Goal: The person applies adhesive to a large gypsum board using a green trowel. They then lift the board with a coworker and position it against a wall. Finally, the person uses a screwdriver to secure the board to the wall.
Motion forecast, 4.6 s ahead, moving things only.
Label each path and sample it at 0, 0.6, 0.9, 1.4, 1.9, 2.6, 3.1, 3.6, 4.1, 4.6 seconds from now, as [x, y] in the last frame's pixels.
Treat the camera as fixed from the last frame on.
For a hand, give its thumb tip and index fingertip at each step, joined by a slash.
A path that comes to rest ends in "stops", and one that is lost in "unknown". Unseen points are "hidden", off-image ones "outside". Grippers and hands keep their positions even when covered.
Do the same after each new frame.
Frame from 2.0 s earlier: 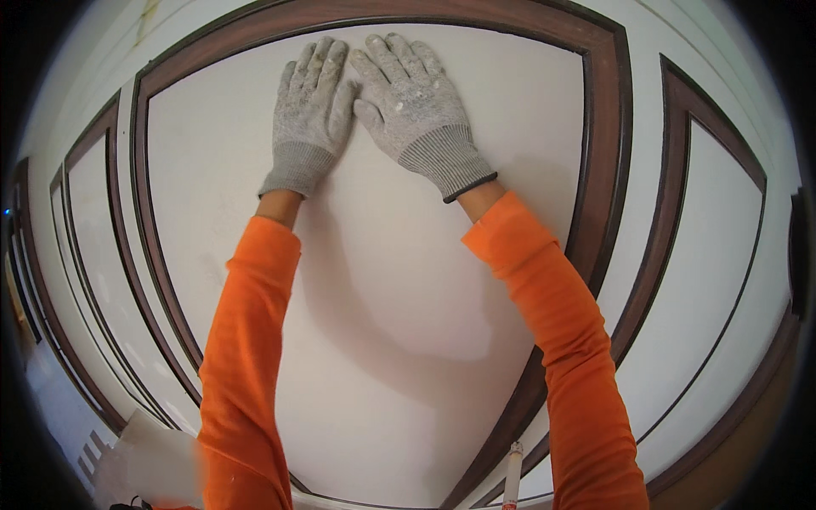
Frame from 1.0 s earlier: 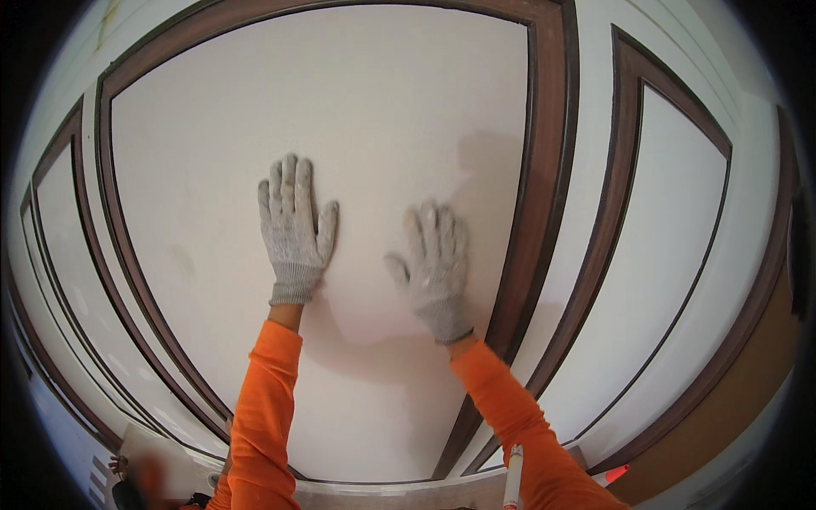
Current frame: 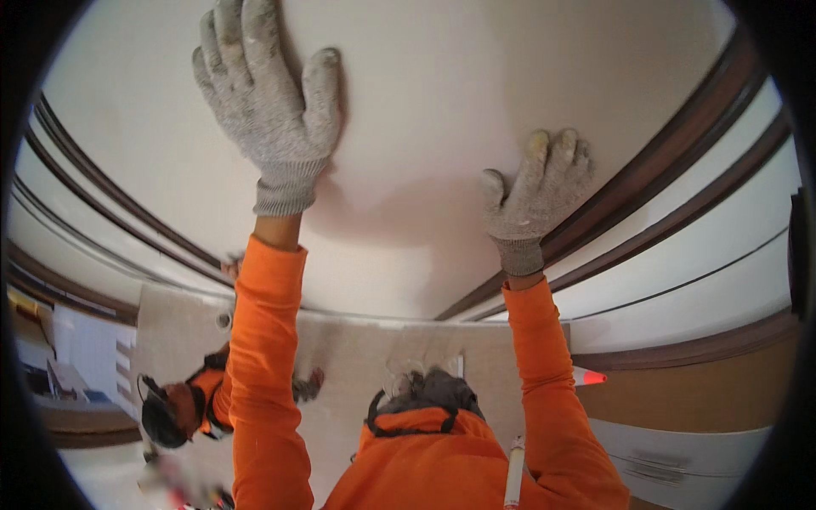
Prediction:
left hand: [336, 47]/outside [333, 192]/[311, 183] [370, 256]/[349, 244] [347, 440]/[345, 437] [395, 498]/[395, 497] outside [297, 508]/[302, 505] [245, 479]/[255, 477] [199, 468]/[213, 469] [183, 466]/[188, 467]
right hand: [484, 166]/[536, 129] [469, 203]/[503, 169] [449, 229]/[472, 206] [429, 363]/[432, 354] [445, 438]/[452, 433] [334, 502]/[336, 505] [299, 501]/[304, 499] [255, 476]/[258, 471] [208, 468]/[213, 469] [183, 449]/[187, 449]

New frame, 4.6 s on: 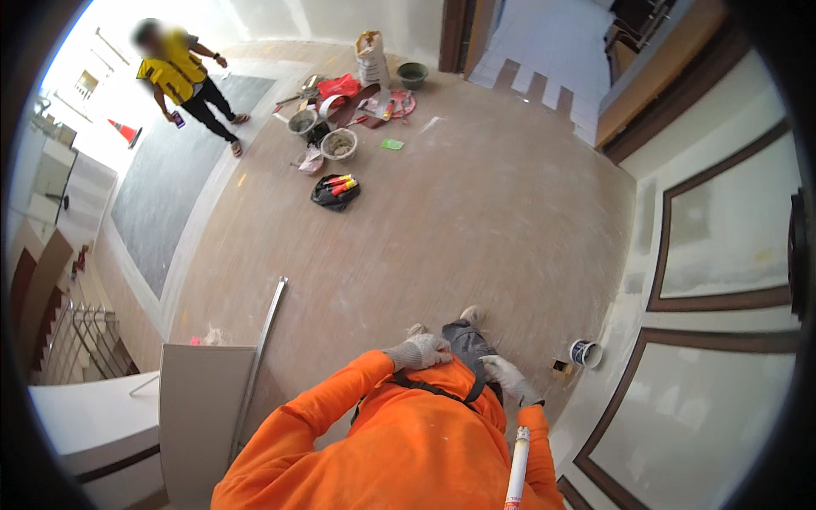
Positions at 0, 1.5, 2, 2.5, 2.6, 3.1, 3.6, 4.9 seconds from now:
lit cigarette: [518, 467] [518, 467] [720, 360] [644, 357] hidden hidden hidden hidden
left hand: [451, 356]/[445, 353] [687, 220]/[682, 233] [738, 321]/[729, 354] [654, 350]/[641, 357] [627, 342]/[615, 344] [595, 337]/[586, 338] [596, 339]/[587, 339] [596, 330]/[594, 329]
right hand: [486, 367]/[482, 362] [506, 342]/[492, 342] [544, 366]/[534, 367] [562, 353]/[554, 354] [558, 354]/[552, 354] [556, 365]/[556, 367] [554, 364]/[552, 366] [598, 334]/[592, 331]

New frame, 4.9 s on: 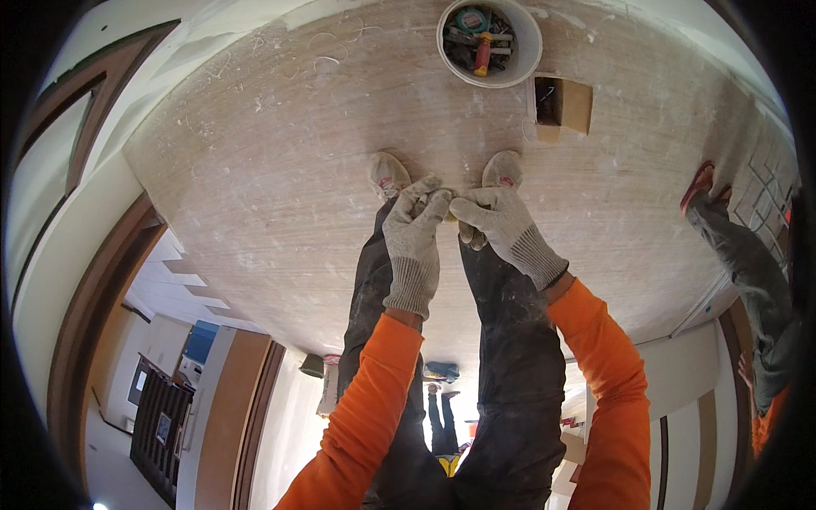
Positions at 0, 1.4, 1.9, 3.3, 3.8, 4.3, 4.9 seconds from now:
red and yellow screwdriver: [483, 51] [502, 412] outside outside [641, 505] [641, 432] [718, 332]
left hand: [438, 195]/[433, 180] [319, 396]/[313, 372] outside outside outside [700, 486]/[709, 477] unknown
right hand: [451, 202]/[450, 223] [463, 451]/[469, 433] outside outside outside [651, 440]/[646, 441] [734, 333]/[730, 330]

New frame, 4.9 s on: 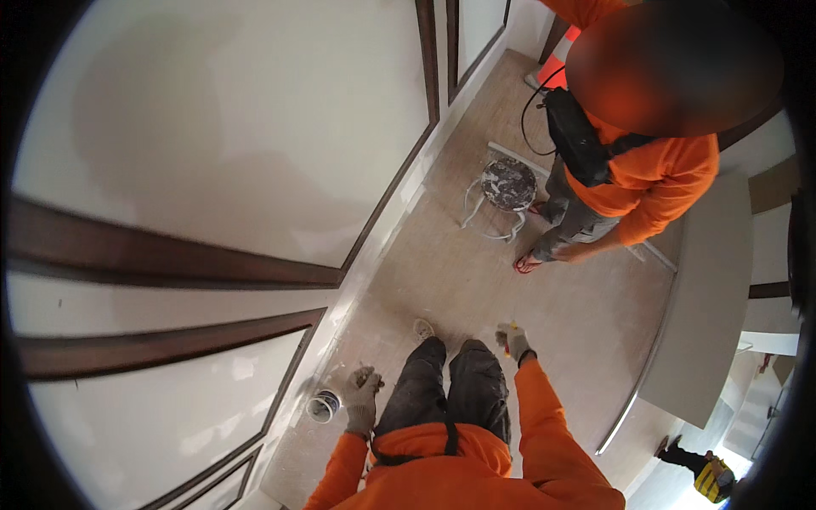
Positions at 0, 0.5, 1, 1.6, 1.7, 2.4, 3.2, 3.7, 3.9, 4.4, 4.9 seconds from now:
red and yellow screwdriver: [505, 335] [506, 236] [508, 227] [494, 274] [491, 276] [486, 344] [466, 369] [559, 333] [542, 337] [508, 331] [242, 8]
paint-spattered round stool: [507, 185] [507, 185] [506, 191] [467, 237] [464, 240] [468, 303] stops
lit cigarette: hidden [386, 390] [402, 394] [389, 423] [387, 422] [381, 407] [414, 393] [453, 372] [477, 359] [430, 356] [158, 333]
left hand: [377, 376]/[374, 371] [401, 395]/[397, 394] [414, 402]/[413, 401] [403, 430]/[401, 427] [400, 431]/[399, 427] [392, 415]/[391, 412] [435, 366]/[431, 361] [533, 342]/[525, 333] [518, 360]/[509, 352] [473, 359]/[462, 353] [197, 324]/[182, 327]
right hand: [500, 323]/[497, 327] [515, 221]/[511, 227] [517, 214]/[511, 218] [493, 252]/[495, 260] [490, 257]/[492, 265] [486, 324]/[484, 327] [450, 379]/[453, 371] [543, 354]/[537, 342] [525, 360]/[519, 352] [485, 352]/[473, 340] [207, 25]/[214, 20]

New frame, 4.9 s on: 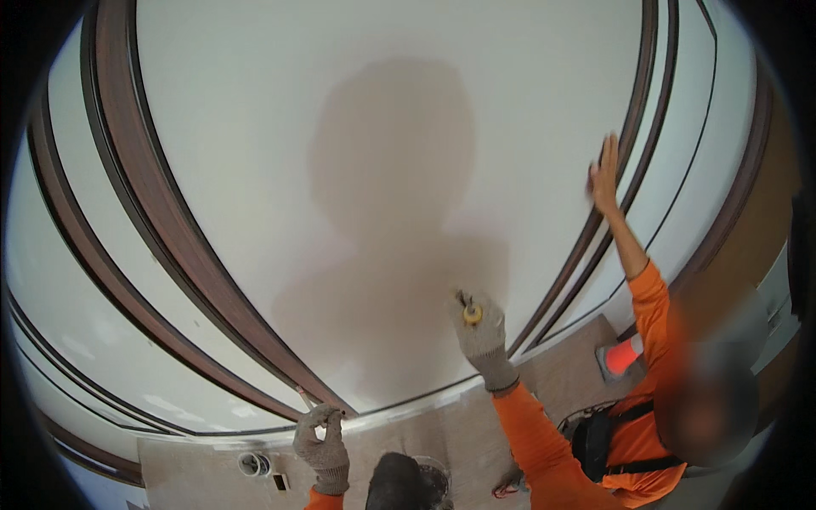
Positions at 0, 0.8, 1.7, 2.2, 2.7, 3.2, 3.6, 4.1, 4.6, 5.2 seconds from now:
red and yellow screwdriver: [472, 314] outside outside outside [514, 24] [511, 10] [545, 35] [681, 129] [722, 181] [711, 203]
small black screw: hidden outside hidden outside outside outside outside [645, 8] [700, 59] [700, 101]
lit cigarette: [306, 399] outside hidden outside outside outside outside outside outside [608, 23]
left hand: [335, 416]/[330, 413] outside unknown
right hand: [452, 304]/[456, 298] outside unknown

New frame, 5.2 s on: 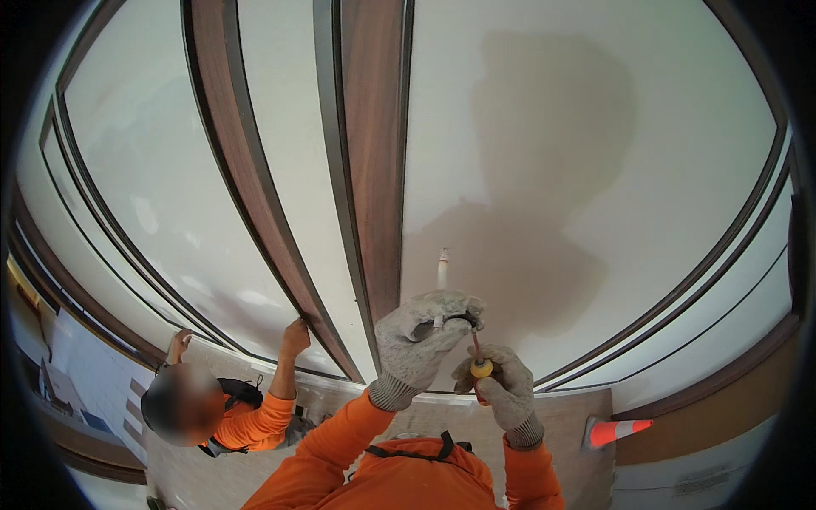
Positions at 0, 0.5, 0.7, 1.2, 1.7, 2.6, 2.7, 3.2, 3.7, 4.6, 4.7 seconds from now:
red and yellow screwdriver: [481, 367] [499, 359] [522, 342] [554, 321] [550, 303] [581, 17] [587, 36] outside outside outside outside
small black screw: [472, 326] [503, 305] [531, 278] [559, 259] [544, 239] outside outside outside outside hidden hidden
lit cigarette: [442, 270] [419, 266] [394, 337] [406, 413] [323, 337] stops
left hand: [458, 324]/[455, 308] [456, 327]/[456, 296] [456, 404]/[476, 383] [430, 439]/[463, 385] [458, 408]/[470, 393] outside outside outside outside outside outside
right hand: [479, 378]/[472, 350] [501, 368]/[493, 340] [534, 346]/[519, 321] [559, 325]/[550, 306] [547, 315]/[549, 290] [587, 35]/[587, 3] [594, 55]/[593, 21] outside outside outside outside

